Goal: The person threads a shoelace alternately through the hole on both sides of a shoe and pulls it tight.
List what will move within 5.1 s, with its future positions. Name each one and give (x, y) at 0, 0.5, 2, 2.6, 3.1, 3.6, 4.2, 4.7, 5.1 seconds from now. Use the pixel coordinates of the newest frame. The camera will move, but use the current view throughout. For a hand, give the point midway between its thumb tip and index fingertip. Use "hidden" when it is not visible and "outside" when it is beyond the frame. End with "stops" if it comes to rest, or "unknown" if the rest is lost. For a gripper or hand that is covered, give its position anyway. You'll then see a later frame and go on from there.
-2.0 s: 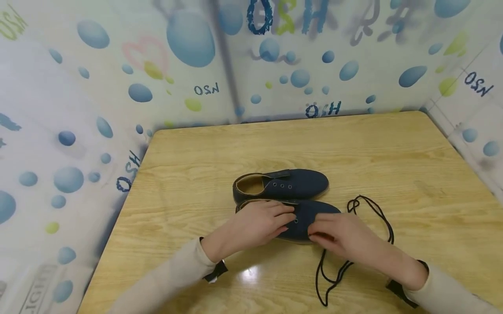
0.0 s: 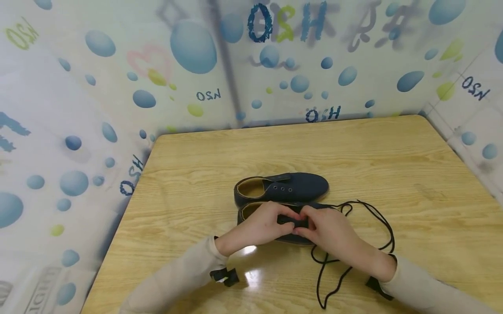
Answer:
left hand: (293, 222) (286, 219) (243, 142) (295, 213) (296, 207) (290, 203) (293, 201) stops
right hand: (294, 227) (295, 228) (296, 230) (293, 201) (293, 200) (293, 201) (295, 202) (293, 195) (292, 189)

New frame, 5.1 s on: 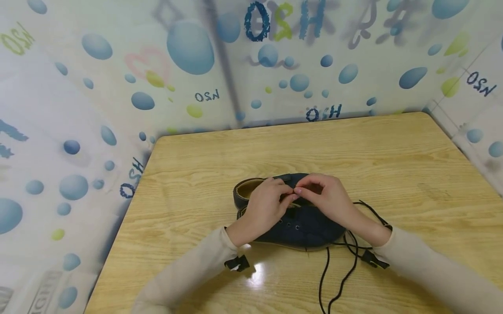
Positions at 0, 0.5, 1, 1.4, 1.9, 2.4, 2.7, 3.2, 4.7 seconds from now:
black shoelace: (346, 276) (347, 277) (329, 255) (331, 253) (331, 254) stops
left hand: (292, 199) (289, 178) (271, 137) (221, 120) (247, 138) (265, 149) (267, 151) (287, 166) (274, 211)
right hand: (292, 191) (294, 210) (294, 212) (295, 212) (296, 215) (305, 217) (308, 201) (299, 211) (291, 221)

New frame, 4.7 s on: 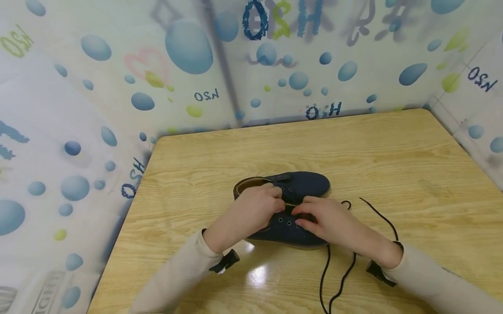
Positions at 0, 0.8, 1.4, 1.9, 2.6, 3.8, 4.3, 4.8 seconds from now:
left hand: (274, 209) (278, 218) (278, 217) (286, 224) (273, 217) (287, 221) (288, 211) (263, 189)

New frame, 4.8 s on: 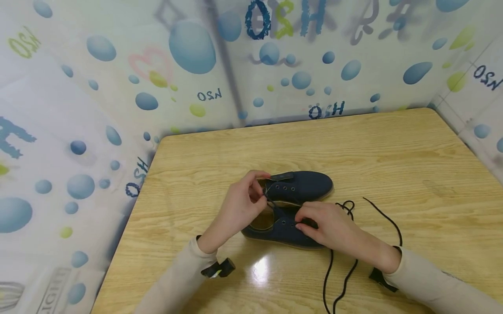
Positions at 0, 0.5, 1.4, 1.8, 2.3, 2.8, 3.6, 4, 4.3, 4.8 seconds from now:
left hand: (265, 188) (255, 187) (199, 140) (217, 148) (268, 200) (261, 218) (281, 209) (280, 209) (281, 206) (288, 209)
right hand: (292, 226) (292, 226) (293, 226) (293, 225) (299, 215) (308, 200) (295, 199) (289, 201) stops

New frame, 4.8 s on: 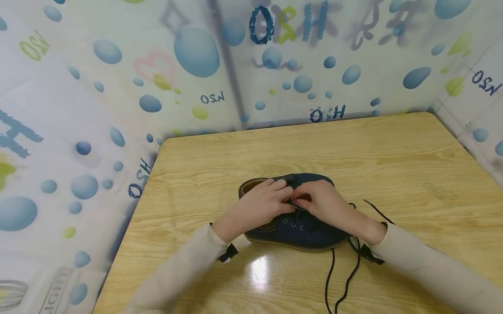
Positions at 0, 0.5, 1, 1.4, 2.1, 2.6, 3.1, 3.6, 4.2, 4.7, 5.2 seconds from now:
left hand: (290, 209) (291, 211) (268, 205) (249, 208) (234, 198) (184, 165) (168, 155) (149, 155) (181, 174) (271, 215) (270, 219)
right hand: (289, 202) (290, 200) (301, 202) (309, 196) (304, 205) (301, 209) (297, 207) (299, 214) (298, 215) (297, 213) (291, 213)

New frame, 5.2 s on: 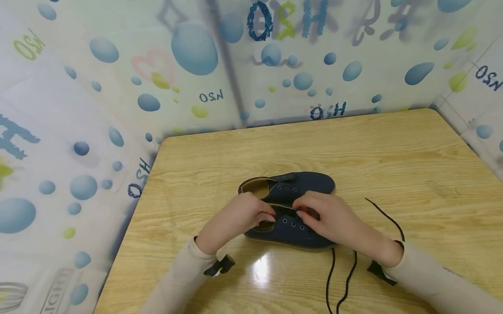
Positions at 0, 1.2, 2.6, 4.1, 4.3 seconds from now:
left hand: (270, 219) (273, 219) (275, 214) (285, 226) (285, 229)
right hand: (291, 212) (286, 224) stops

